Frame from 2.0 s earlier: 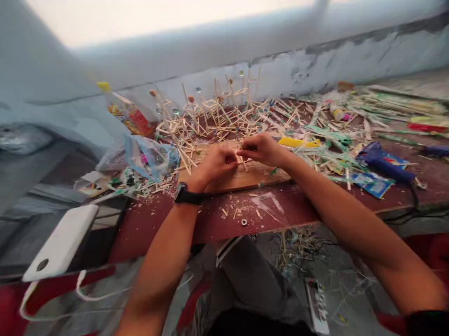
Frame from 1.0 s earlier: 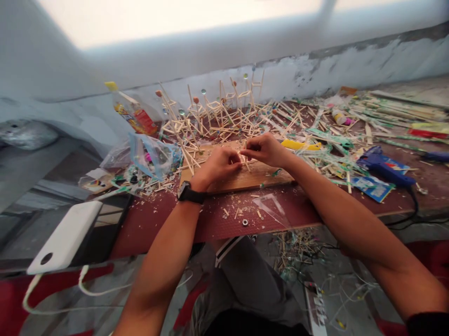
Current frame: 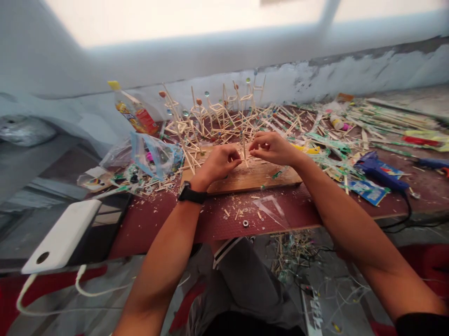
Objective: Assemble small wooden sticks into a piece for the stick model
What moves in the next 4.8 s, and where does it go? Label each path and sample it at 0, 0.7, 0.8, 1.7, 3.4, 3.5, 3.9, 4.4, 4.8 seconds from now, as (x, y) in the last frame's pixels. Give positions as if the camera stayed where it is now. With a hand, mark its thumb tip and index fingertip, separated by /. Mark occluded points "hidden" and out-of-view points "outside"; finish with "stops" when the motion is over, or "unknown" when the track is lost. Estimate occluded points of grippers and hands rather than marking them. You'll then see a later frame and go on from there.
small wooden stick assembly: (245, 154) (246, 152) (247, 152) (245, 163) (245, 160) stops
right hand: (250, 153)/(252, 155) (248, 150)/(250, 152) (248, 151)/(250, 152) (245, 161)/(251, 163) stops

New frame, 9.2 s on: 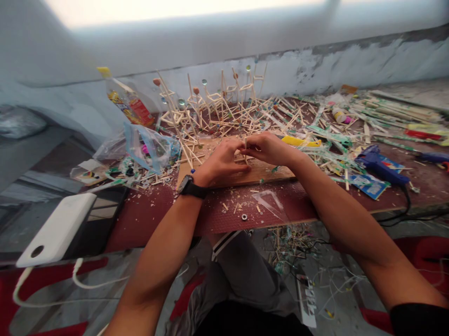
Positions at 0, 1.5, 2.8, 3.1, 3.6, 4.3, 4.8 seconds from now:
left hand: (250, 166)/(246, 157) (247, 147)/(244, 148) (245, 146)/(242, 150) (244, 147)/(243, 149) (243, 152)/(242, 155) (240, 158)/(241, 161) (239, 159)/(241, 162)
right hand: (241, 152)/(246, 156) (252, 157)/(254, 160) (250, 156)/(251, 161) stops

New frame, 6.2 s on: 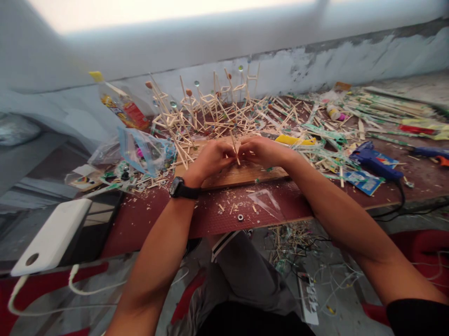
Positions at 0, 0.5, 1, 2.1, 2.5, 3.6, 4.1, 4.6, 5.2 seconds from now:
small wooden stick assembly: (236, 152) (237, 149) (236, 144) (235, 141) (236, 141) (236, 138) (238, 140) stops
left hand: (235, 159)/(237, 163) (233, 157)/(237, 163) (234, 150)/(235, 156) (234, 147)/(233, 155) (235, 146)/(233, 156) (232, 141)/(233, 146) (236, 142)/(237, 144) (239, 142)/(237, 143) (240, 144)/(239, 145)
right hand: (242, 157)/(242, 163) (240, 155)/(242, 162) (240, 149)/(244, 156) (242, 145)/(243, 155) (243, 144)/(242, 153) (239, 139)/(243, 144) stops

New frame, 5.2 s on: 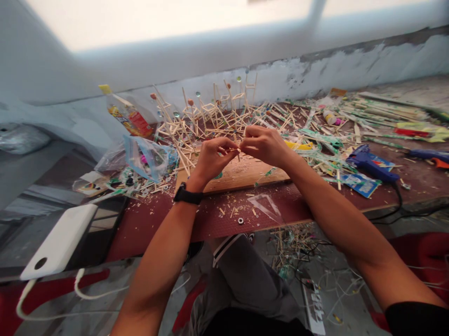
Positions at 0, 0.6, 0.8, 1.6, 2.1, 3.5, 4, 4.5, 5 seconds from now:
left hand: (240, 150)/(239, 151) (241, 150)/(236, 148) (240, 150)/(233, 140) (238, 145)/(232, 144) (234, 144)/(225, 146) (238, 147)/(233, 143) (235, 144)/(232, 144) (240, 147)/(236, 146) (241, 144)/(236, 146)

